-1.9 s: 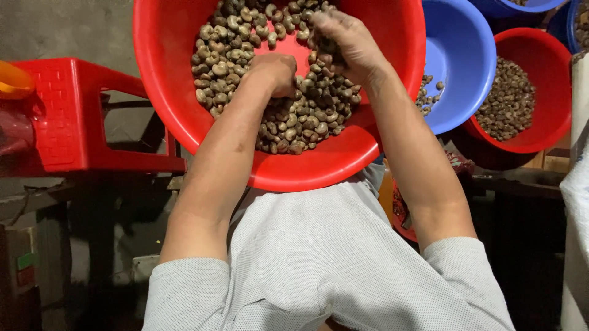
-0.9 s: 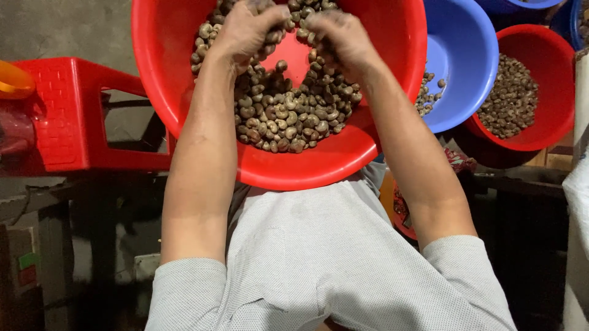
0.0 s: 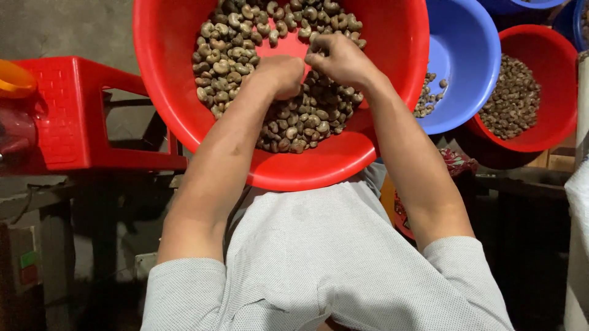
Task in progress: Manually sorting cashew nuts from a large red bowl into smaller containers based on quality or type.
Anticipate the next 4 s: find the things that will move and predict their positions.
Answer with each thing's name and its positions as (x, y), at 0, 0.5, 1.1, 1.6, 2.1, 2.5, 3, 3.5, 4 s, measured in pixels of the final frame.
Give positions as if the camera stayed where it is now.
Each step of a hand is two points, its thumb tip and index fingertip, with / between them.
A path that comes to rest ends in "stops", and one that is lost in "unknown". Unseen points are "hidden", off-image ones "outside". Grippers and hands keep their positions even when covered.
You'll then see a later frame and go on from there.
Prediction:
large red plastic basin: (281, 62) (281, 62) (281, 62) (281, 62) (281, 62) (281, 62) (287, 64) (291, 66) (285, 77)
handful of cashew nuts: hidden hidden hidden hidden (330, 39) (344, 36) (350, 39) (353, 40) (368, 30)
left hand: (285, 86)/(288, 91) (283, 72)/(273, 80) (291, 50)/(286, 43) (295, 33)/(290, 36) (337, 28)/(342, 16) outside (177, 19)/outside (179, 20)/outside (189, 34)/(174, 9)
right hand: (312, 60)/(312, 54) (315, 95)/(309, 71) (303, 90)/(308, 83) (302, 71)/(304, 73) (349, 5)/(310, 17) outside/(341, 15) (365, 4)/(351, 14) (364, 8)/(351, 15) outside/(366, 4)

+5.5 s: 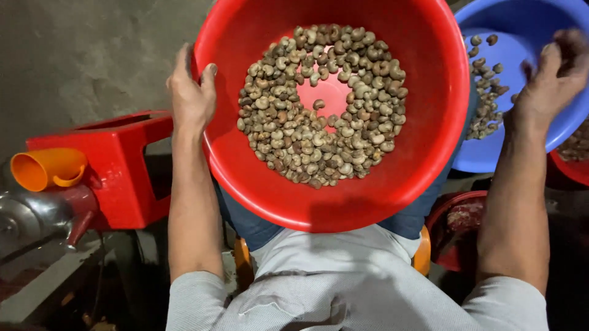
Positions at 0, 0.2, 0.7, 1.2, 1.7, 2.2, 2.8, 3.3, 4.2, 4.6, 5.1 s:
left hand: (208, 71)/(187, 47) (206, 68)/(186, 42) (207, 66)/(185, 40) (207, 60)/(194, 43) (281, 85)/(279, 76) (284, 83)/(286, 77) (280, 89)/(283, 90) (286, 100)/(286, 80) (281, 91)/(271, 75) (269, 99)/(272, 83) (249, 63)/(257, 52)
right hand: (549, 53)/(561, 36) (461, 29)/outside (271, 143)/(261, 108) (303, 130)/(299, 94) (314, 95)/(316, 67) (317, 94)/(310, 85) (315, 87)/(323, 87) (345, 48)/(335, 53) (322, 85)/(319, 77) (311, 82)/(310, 79) (320, 63)/(317, 69)

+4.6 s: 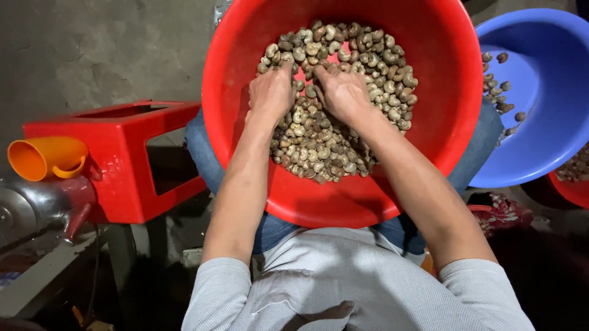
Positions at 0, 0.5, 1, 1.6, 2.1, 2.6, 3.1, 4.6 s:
left hand: (282, 89)/(286, 73) (270, 50)/(278, 40) (290, 79)/(293, 66) (296, 65)/(295, 80) (299, 70)/(300, 92) (270, 44)/(270, 45) (276, 48)/(276, 42) (285, 79)/(295, 66)
right hand: (325, 75)/(324, 72) (338, 56)/(334, 62) (362, 38)/(353, 50) (333, 68)/(332, 56) (352, 38)/(341, 38) (310, 66)/(303, 34) (312, 77)/(306, 62) (320, 61)/(322, 48)

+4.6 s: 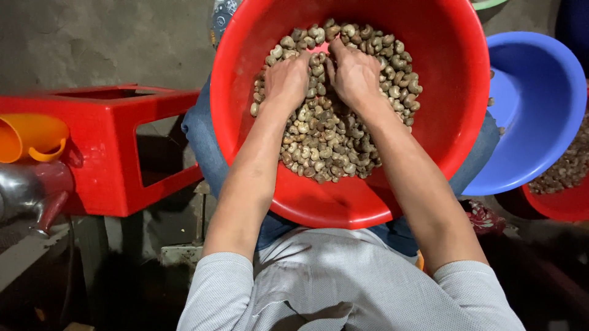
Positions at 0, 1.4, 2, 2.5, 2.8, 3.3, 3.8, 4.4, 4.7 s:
handful of cashew nuts: hidden hidden (355, 68) (359, 69) (362, 70) (366, 70) (359, 76) (351, 82) (346, 85)
left hand: (296, 71)/(305, 60) (302, 32)/(304, 33) (291, 68)/(295, 45) (302, 30)/(308, 28) (291, 23)/(299, 26) (304, 68)/(297, 42) (302, 76)/(298, 65) (296, 71)/(297, 71) (304, 73)/(295, 73)
right hand: (332, 57)/(336, 44) (310, 52)/(318, 47) (354, 43)/(343, 43) (317, 59)/(322, 57) (321, 66)/(320, 55) (369, 46)/(354, 46) (347, 51)/(347, 49) (325, 49)/(335, 48) (341, 52)/(336, 68)

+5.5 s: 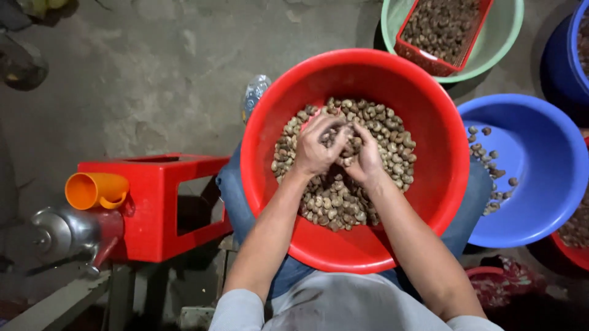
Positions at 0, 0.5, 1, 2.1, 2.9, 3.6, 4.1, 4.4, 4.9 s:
large red plastic basin: (354, 160) (354, 160) (354, 160) (337, 164) (336, 171) (335, 160) (328, 156) (349, 157) (349, 157)
handful of cashew nuts: (344, 145) (499, 149) (499, 174) hidden hidden hidden hidden hidden hidden
left hand: (345, 130)/(345, 123) (318, 125)/(310, 104) (319, 129)/(318, 122) (314, 126)/(313, 124) (314, 125)/(314, 119) (321, 131)/(321, 128) (333, 145)/(337, 136) (339, 147)/(344, 141) (337, 148)/(341, 132)
right hand: (357, 118)/(343, 126) (532, 132)/(514, 134) (528, 166)/(510, 162) (411, 138)/(438, 107) (400, 136)/(430, 101) (401, 126)/(434, 92) (409, 114)/(435, 87) (367, 123)/(366, 111) (364, 129)/(363, 122)

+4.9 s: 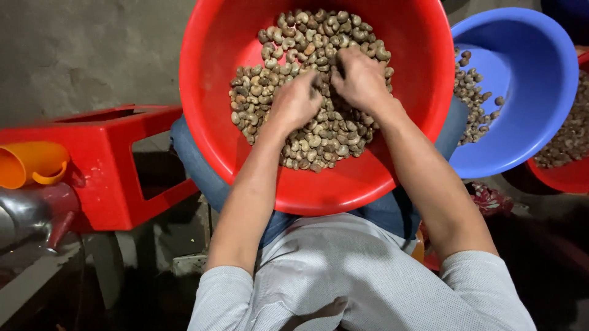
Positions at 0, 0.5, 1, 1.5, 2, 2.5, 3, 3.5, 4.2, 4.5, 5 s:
handful of cashew nuts: hidden (366, 65) (360, 71) (354, 76) hidden hidden hidden (358, 56) (347, 69) (342, 74) hidden
left hand: (313, 95)/(316, 77) (307, 73)/(303, 68) (312, 71)/(309, 74) (295, 43)/(302, 44) (313, 97)/(309, 88) (318, 100)/(311, 92) (319, 94)/(307, 96) (291, 59)/(296, 50) (302, 83)/(300, 77) (302, 101)/(302, 84) (303, 88)/(301, 83)
right hand: (341, 70)/(339, 62) (367, 35)/(361, 49) (339, 80)/(339, 64) (347, 54)/(341, 56) (341, 58)/(337, 60) (323, 85)/(334, 79) (323, 84)/(332, 82) (365, 20)/(355, 37) (324, 70)/(319, 56) (329, 48)/(328, 50) (324, 70)/(326, 66)

